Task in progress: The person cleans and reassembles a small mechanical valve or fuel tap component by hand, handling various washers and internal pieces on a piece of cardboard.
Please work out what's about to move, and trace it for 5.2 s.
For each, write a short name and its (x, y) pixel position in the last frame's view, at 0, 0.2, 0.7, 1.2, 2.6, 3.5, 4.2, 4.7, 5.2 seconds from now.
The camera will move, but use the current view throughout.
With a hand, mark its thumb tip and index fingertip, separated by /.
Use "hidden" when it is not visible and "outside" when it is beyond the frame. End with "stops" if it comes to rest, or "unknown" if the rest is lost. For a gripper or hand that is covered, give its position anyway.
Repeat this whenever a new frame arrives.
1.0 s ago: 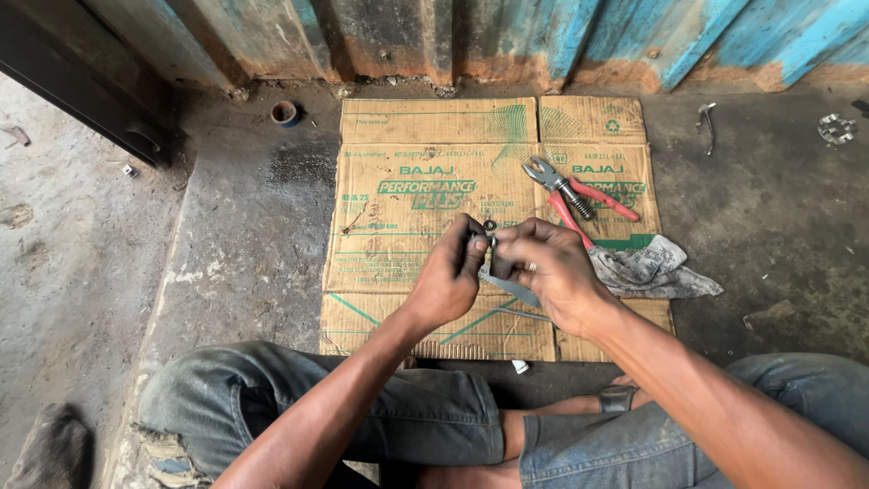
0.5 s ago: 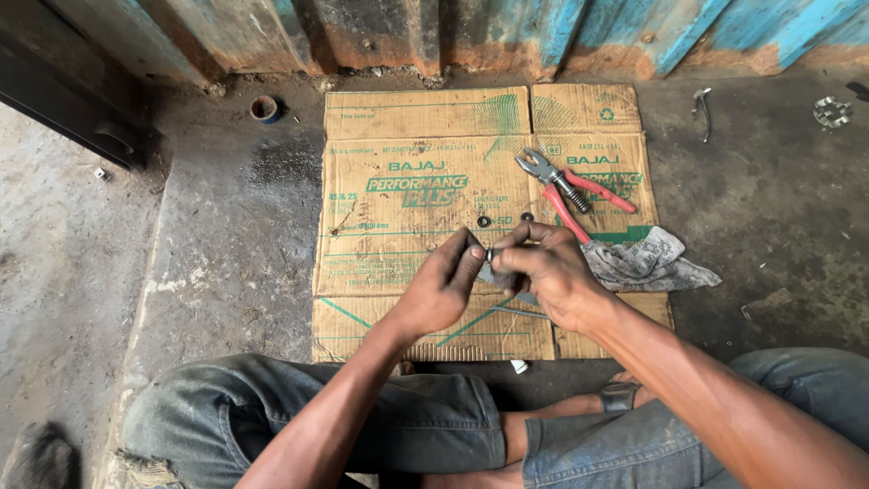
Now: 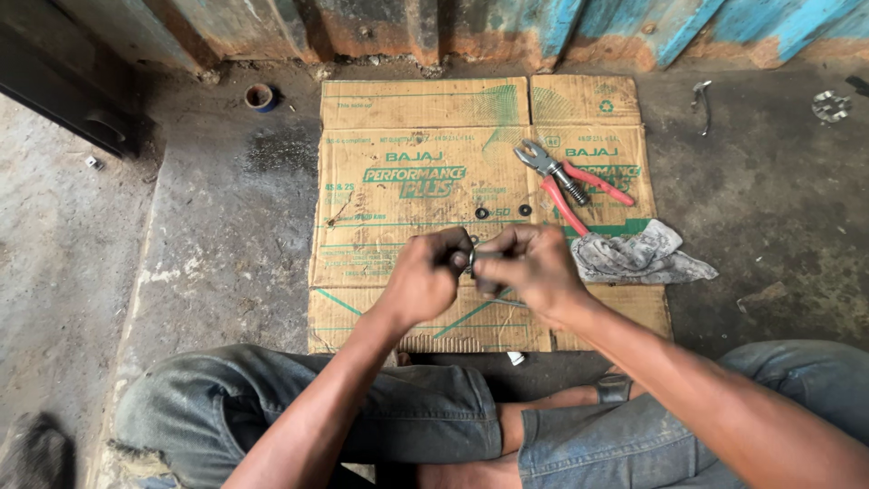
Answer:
small metal valve body: (467, 261) (470, 280) (458, 292) (460, 287) (460, 272) (463, 238) (474, 253) (468, 265) (472, 263)
left hand: (453, 269)/(462, 264) (459, 277)/(468, 288) (452, 286)/(459, 302) (444, 297)/(450, 301) (458, 279)/(459, 290) (456, 230)/(473, 237) (463, 254)/(469, 251) (463, 263)/(461, 275) (460, 264)/(459, 264)
right hand: (484, 266)/(486, 259) (485, 300)/(484, 291) (480, 306)/(481, 304) (483, 309)/(482, 307) (481, 289)/(479, 288) (508, 238)/(505, 209) (483, 256)/(488, 252) (505, 272)/(496, 269) (503, 268)/(500, 267)

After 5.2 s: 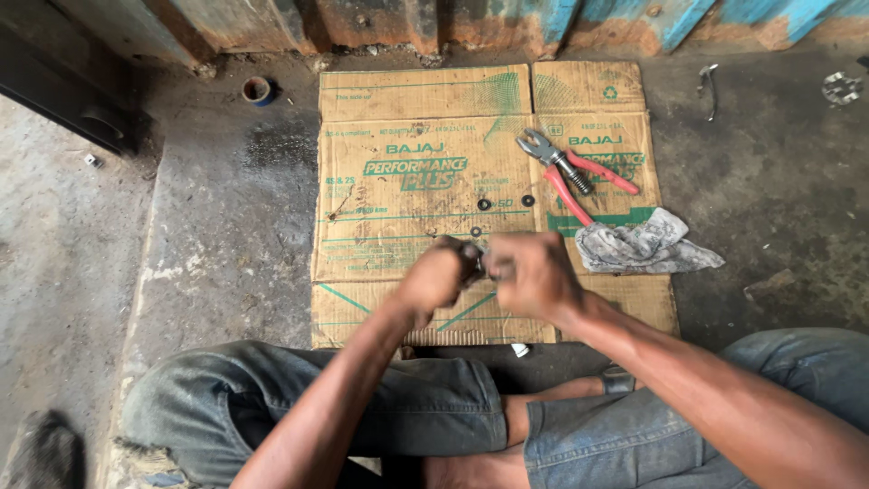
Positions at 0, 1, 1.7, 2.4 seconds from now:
small metal valve body: (472, 258) (482, 261) (481, 262) (463, 276)
left hand: (460, 258)/(459, 259) (458, 278)/(462, 269) (469, 273)/(469, 274) (474, 258)/(468, 272)

